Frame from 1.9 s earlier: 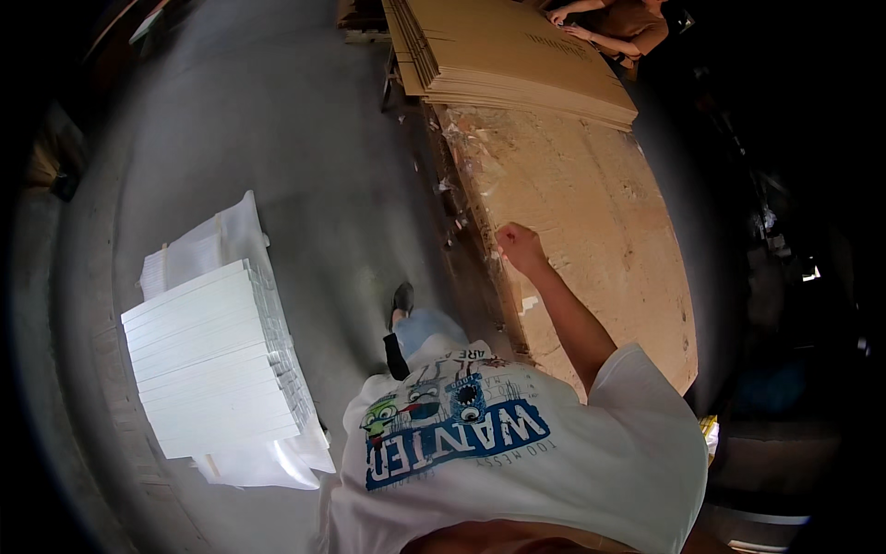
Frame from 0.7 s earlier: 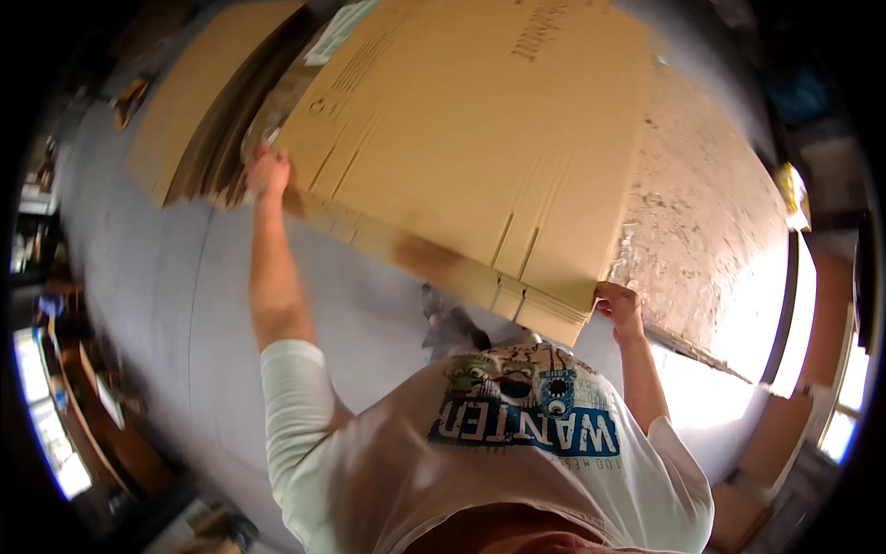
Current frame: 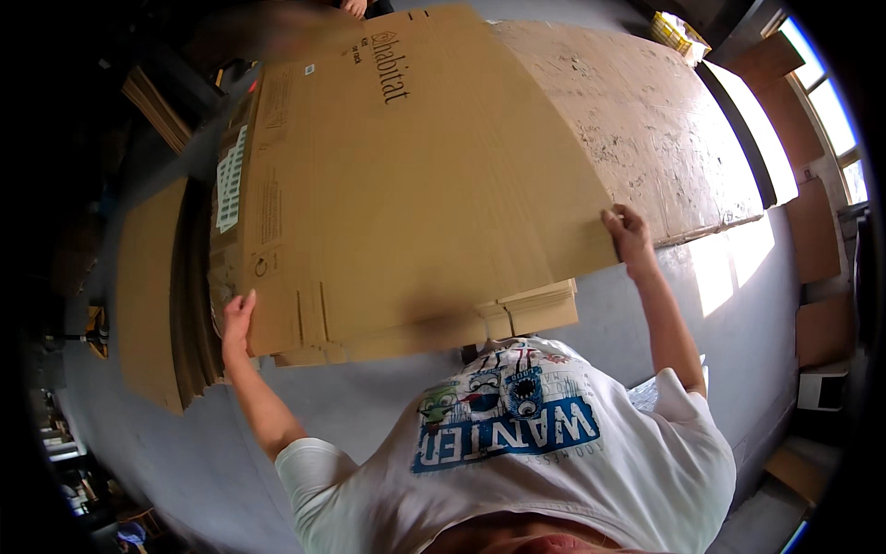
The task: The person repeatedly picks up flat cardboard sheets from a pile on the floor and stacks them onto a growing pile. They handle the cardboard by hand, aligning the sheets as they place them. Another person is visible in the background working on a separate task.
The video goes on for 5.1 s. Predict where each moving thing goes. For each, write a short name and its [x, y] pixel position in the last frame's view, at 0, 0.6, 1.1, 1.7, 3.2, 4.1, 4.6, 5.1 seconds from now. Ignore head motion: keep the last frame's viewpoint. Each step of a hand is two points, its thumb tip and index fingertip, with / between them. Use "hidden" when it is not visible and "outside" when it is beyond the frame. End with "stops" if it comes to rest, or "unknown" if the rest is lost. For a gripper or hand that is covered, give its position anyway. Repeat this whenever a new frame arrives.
flat brown cardboard sheet: [408, 166] [694, 139] [669, 142] [596, 120] [596, 120] [596, 120] hidden hidden
flat brown cardboard sheet: [533, 298] [533, 298] [533, 298] [353, 182] [356, 178] [632, 113] [644, 143] [641, 136]
left hand: [255, 292]/[255, 296] [577, 185]/[566, 190] [542, 231]/[540, 227] [269, 308]/[250, 314] [253, 294]/[252, 302] [522, 186]/[514, 187] [583, 245]/[578, 239] [388, 271]/[387, 267]
right hand: [609, 213]/[607, 213] [646, 217]/[629, 216] [627, 245]/[617, 246] [550, 269]/[570, 251] [570, 257]/[564, 260] [679, 223]/[667, 216] [641, 246]/[648, 242] [640, 248]/[649, 243]

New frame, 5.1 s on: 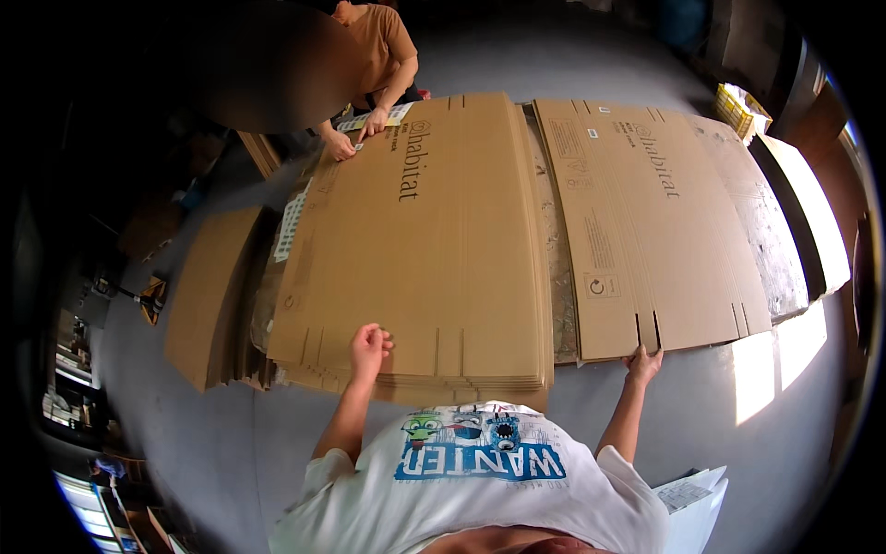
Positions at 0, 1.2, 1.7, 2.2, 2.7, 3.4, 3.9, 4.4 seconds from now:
flat brown cardboard sheet: [653, 222] [594, 212] [594, 212] [594, 212] hidden hidden hidden hidden
flat brown cardboard sheet: [413, 235] [347, 253] [350, 250] [349, 254] [560, 219] [635, 225] [616, 214] [567, 223]
flat brown cardboard sheet: hidden hidden hidden hidden [388, 256] [388, 256] [394, 248] [366, 253]
left hand: [378, 330]/[381, 326] [288, 330]/[278, 327] [284, 328]/[281, 328] [280, 310]/[282, 312] [444, 278]/[444, 279] [496, 308]/[502, 307] [285, 344]/[272, 340] [289, 343]/[277, 341]
right hand: [643, 343]/[656, 339] [542, 347]/[556, 352] [554, 335]/[561, 342] [555, 325]/[550, 320] [722, 372]/[716, 355] [621, 336]/[619, 339] [628, 341]/[632, 356] [532, 349]/[548, 352]

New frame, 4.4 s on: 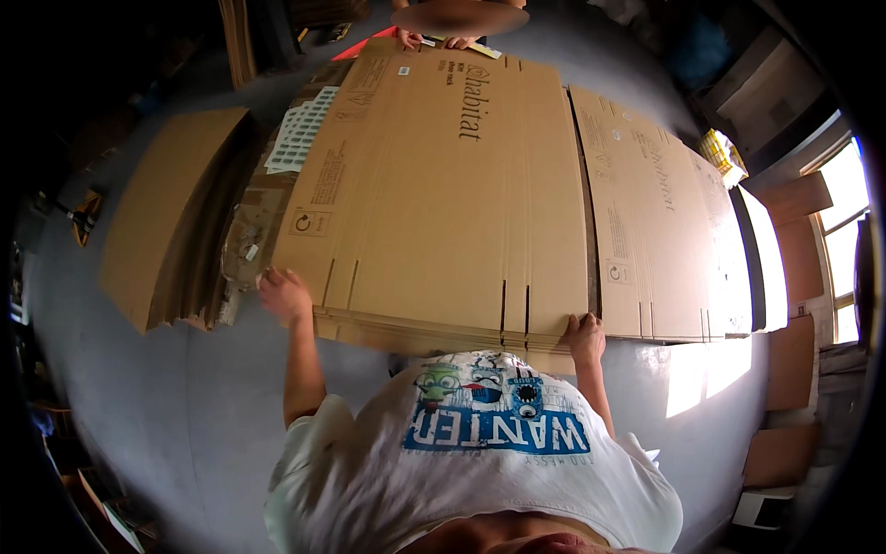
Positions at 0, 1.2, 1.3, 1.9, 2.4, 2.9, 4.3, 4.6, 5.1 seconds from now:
flat brown cardboard sheet: [443, 183] [450, 178] [453, 177] [660, 216] [674, 245] [659, 235] [651, 222] stops
flat brown cardboard sheet: hidden hidden hidden [468, 198] [468, 198] [468, 198] [444, 188] stops
left hand: [288, 274]/[271, 270] [278, 264]/[267, 264] [273, 255]/[264, 255] [519, 236]/[514, 230] [579, 280]/[581, 275] [331, 279]/[328, 273] [284, 266]/[275, 259] stops
right hand: [574, 318]/[585, 323] [585, 310]/[576, 304] [597, 308]/[587, 301] [708, 353]/[700, 337] [635, 324]/[634, 328] [628, 331]/[629, 332] [588, 316]/[589, 319] [584, 319]/[579, 315] [584, 320]/[578, 317]

